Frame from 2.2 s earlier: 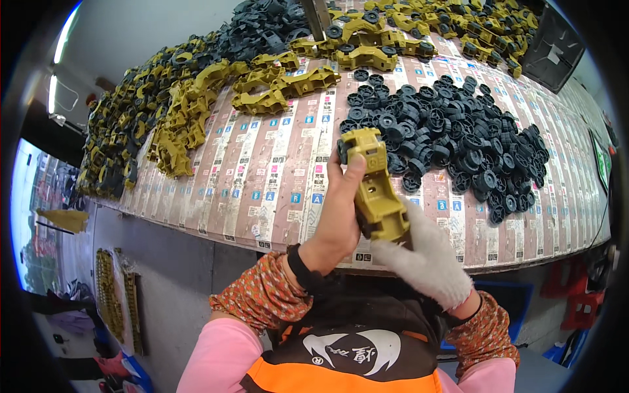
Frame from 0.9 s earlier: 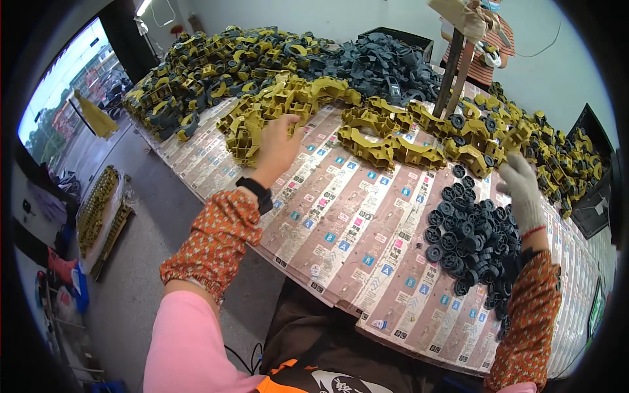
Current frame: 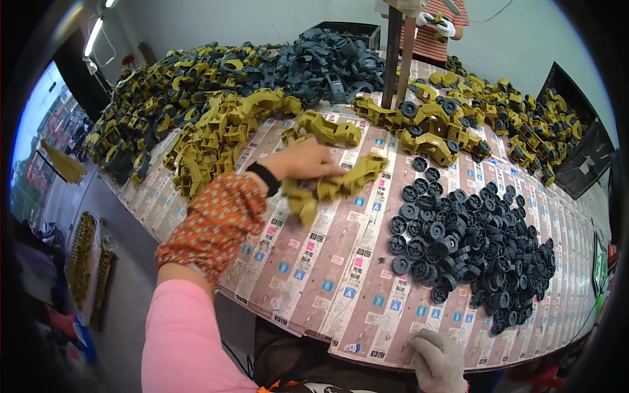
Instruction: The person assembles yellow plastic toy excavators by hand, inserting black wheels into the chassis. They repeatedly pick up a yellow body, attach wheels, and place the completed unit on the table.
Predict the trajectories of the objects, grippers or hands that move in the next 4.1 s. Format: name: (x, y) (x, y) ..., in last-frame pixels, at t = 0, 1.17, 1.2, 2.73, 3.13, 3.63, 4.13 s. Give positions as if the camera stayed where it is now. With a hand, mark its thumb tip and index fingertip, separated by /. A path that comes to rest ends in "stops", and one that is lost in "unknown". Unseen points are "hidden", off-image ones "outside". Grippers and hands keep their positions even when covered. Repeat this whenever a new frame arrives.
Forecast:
yellow toy chassis: (329, 129) (362, 153) (367, 156) (370, 354) (381, 370) (384, 374) (379, 369)
yellow toy chassis: (354, 177) (335, 213) stops
yellow toy chassis: (300, 199) (285, 236) stops
black plastic wheel: hidden hidden hidden (449, 321) (415, 336) (409, 353) hidden
left hand: (340, 173)/(325, 171) (357, 174)/(362, 137) (360, 177)/(365, 138) (369, 331)/(382, 320) (391, 355)/(387, 326) (394, 371)/(392, 331) (393, 360)/(389, 326)
right hand: (420, 354)/(416, 340) (419, 354)/(418, 343) (420, 352)/(419, 341) (450, 326)/(452, 319) (412, 346)/(419, 327) (406, 364)/(415, 345) (411, 344)/(413, 337)

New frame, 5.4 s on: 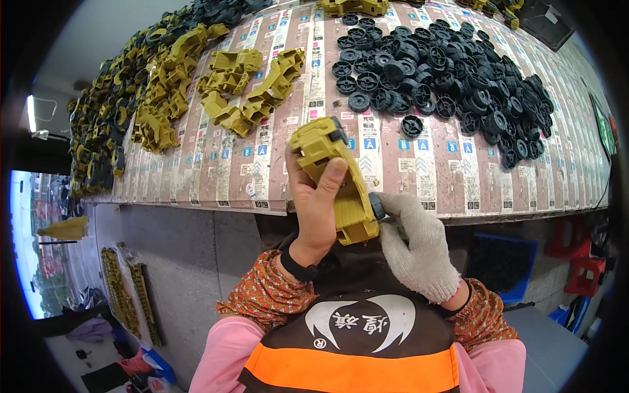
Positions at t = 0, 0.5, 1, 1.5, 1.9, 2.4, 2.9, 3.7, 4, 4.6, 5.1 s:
yellow toy chassis: (336, 181) (364, 191) (366, 197) (365, 143) (355, 146) (338, 169) (366, 196) (377, 199) (395, 207) (378, 187) (368, 172)
black plastic wheel: (338, 130) (354, 152) (368, 174) (381, 195) (367, 191) hidden hidden hidden hidden hidden hidden
black plastic wheel: (376, 205) (361, 219) (344, 234) (339, 131) (319, 128) hidden hidden (356, 175) (375, 187) hidden hidden
black plastic wheel: (412, 126) (412, 126) (412, 126) (412, 126) (412, 126) (398, 151) (398, 160) hidden hidden (404, 153) (381, 129)
black plastic wheel: hidden hidden hidden hidden hidden hidden hidden hidden hidden (510, 160) (416, 202)
left hand: (343, 163)/(318, 135) (386, 195)/(352, 134) (306, 162)/(356, 142) (372, 183)/(344, 129) (348, 156)/(346, 121) (326, 145)/(354, 148) (377, 191)/(359, 157) (393, 202)/(364, 153) (403, 219)/(385, 159) (390, 181)/(384, 158) (383, 163)/(375, 146)
right hand: (389, 224)/(383, 203) (405, 224)/(394, 205) (421, 201)/(421, 178) (392, 220)/(389, 209) (425, 130)/(429, 120) (402, 155)/(405, 142) (396, 173)/(399, 151) (412, 192)/(410, 170) (430, 205)/(425, 182) (510, 168)/(514, 150) (420, 212)/(423, 188)

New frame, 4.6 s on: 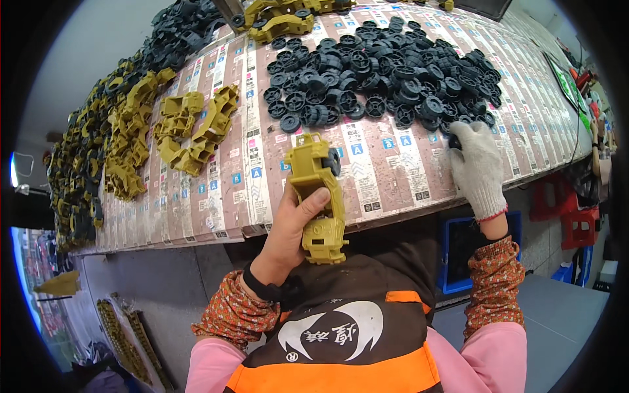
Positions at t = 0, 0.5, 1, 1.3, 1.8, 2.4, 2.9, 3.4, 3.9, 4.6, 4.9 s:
yellow toy chassis: (317, 199) (303, 188) (305, 191) (313, 196) (351, 223) (351, 160) outside hidden hidden hidden hidden
yellow toy chassis: (215, 121) (215, 121) (215, 121) (215, 121) (215, 121) (215, 121) (215, 121) (222, 118) (257, 155) (265, 206) (300, 224)
black plastic wheel: (333, 162) (305, 145) (312, 154) (332, 167) (368, 191) hidden hidden hidden hidden hidden hidden
black plastic wheel: (456, 140) (356, 206) (348, 218) hidden hidden hidden hidden hidden hidden hidden hidden
black plastic wheel: hidden hidden hidden hidden hidden hidden hidden hidden (310, 116) (311, 152) (315, 173)
left hand: (324, 192)/(321, 171) (312, 177)/(307, 162) (329, 193)/(293, 164) (343, 203)/(290, 163) (338, 223)/(329, 159) (242, 173)/(248, 154) (182, 177)/(184, 163) (230, 135)/(215, 134) (260, 163)/(241, 146) (251, 182)/(273, 172) (290, 199)/(295, 180)
right hand: (459, 148)/(458, 130) (363, 214)/(362, 191) (360, 242)/(353, 209) (360, 244)/(349, 212) (377, 225)/(369, 177) (385, 146)/(383, 120) outside (350, 80)/(344, 74) (321, 118)/(319, 109) (321, 153)/(317, 143) (318, 175)/(323, 169)

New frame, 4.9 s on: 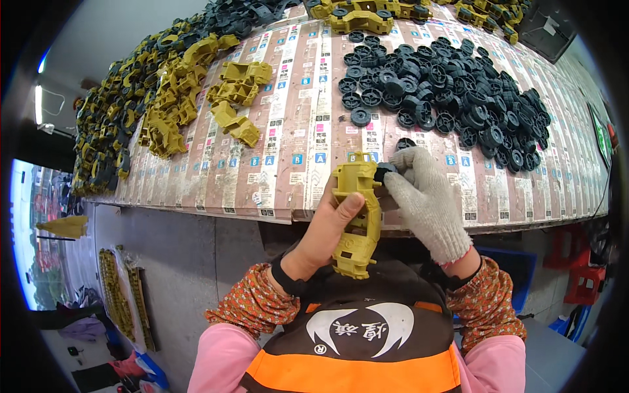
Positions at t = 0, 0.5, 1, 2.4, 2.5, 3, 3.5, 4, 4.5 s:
yellow toy chassis: (357, 218) (363, 214) (369, 218) (343, 188) (351, 192) (378, 227) (384, 184) (374, 203) (383, 213)
black plastic wheel: (384, 172) (389, 185) hidden hidden hidden hidden hidden hidden hidden
black plastic wheel: (405, 146) (405, 146) (405, 146) (378, 220) (376, 215) (366, 187) (355, 159) hidden hidden
left hand: (357, 191)/(360, 173) (378, 211)/(358, 175) (387, 218)/(370, 179) (355, 183)/(330, 150) (368, 196)/(333, 151) (397, 230)/(394, 166) (374, 164)/(363, 133) (379, 176)/(372, 151) (390, 185)/(381, 157)
right hand: (388, 174)/(392, 170) (392, 203)/(392, 179) (404, 204)/(397, 190) (385, 241)/(381, 220) (385, 243)/(381, 223) (410, 222)/(409, 174) (432, 223)/(435, 202) (514, 159)/(524, 158) (515, 158)/(523, 158)

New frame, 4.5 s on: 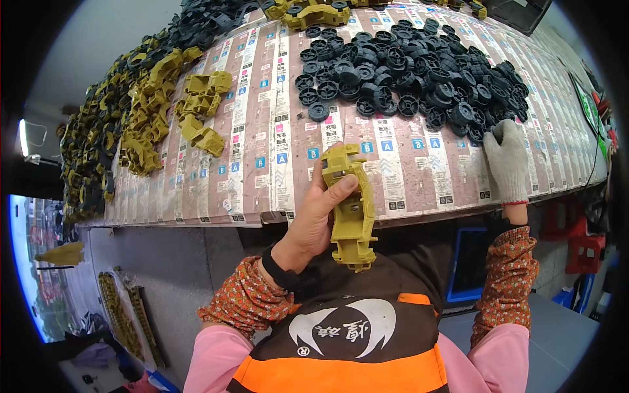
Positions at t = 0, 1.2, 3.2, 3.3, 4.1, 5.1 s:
yellow toy chassis: (350, 206) (368, 215) (337, 189) (337, 191) outside hidden
yellow toy chassis: (208, 84) (208, 84) (208, 84) (208, 84) (208, 84) (216, 56)
black plastic wheel: (498, 132) (395, 182) (339, 133) (341, 134) hidden hidden
left hand: (351, 178)/(343, 150) (388, 213)/(362, 157) (356, 184)/(294, 132) (357, 188)/(292, 136) (200, 126)/(196, 113) (229, 69)/(212, 54)
right hand: (490, 133)/(500, 133) (399, 202)/(399, 172) (380, 243)/(371, 202) (378, 243)/(370, 202) outside (352, 116)/(346, 107)

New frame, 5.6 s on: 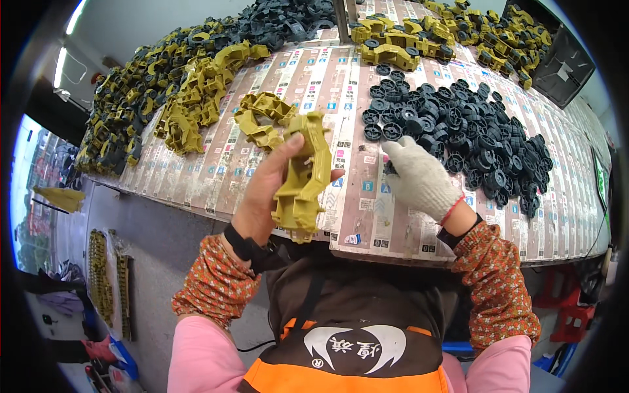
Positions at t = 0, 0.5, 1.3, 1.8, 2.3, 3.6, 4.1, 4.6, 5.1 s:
yellow toy chassis: (303, 177) (352, 235) (397, 250) (391, 236) (383, 220) (404, 251) (361, 189) (369, 206) (379, 218)
black plastic wheel: (389, 166) (390, 192) (407, 198) (417, 201) (399, 172) hidden hidden hidden hidden
black plastic wheel: hidden hidden hidden (497, 180) (413, 238) hidden hidden hidden hidden
left hand: (296, 135)/(318, 134) (352, 197)/(363, 194) (410, 255)/(403, 205) (407, 210)/(401, 189) (377, 180)/(391, 180) (392, 229)/(400, 188) (357, 182)/(361, 161) (374, 198)/(376, 180) (389, 203)/(383, 185)
right hand: (396, 171)/(394, 160) (400, 201)/(388, 181) (424, 246)/(424, 213) (500, 181)/(503, 163) (421, 244)/(414, 223) (434, 241)/(436, 204) (408, 241)/(409, 224) (500, 182)/(504, 170) (494, 185)/(495, 176)

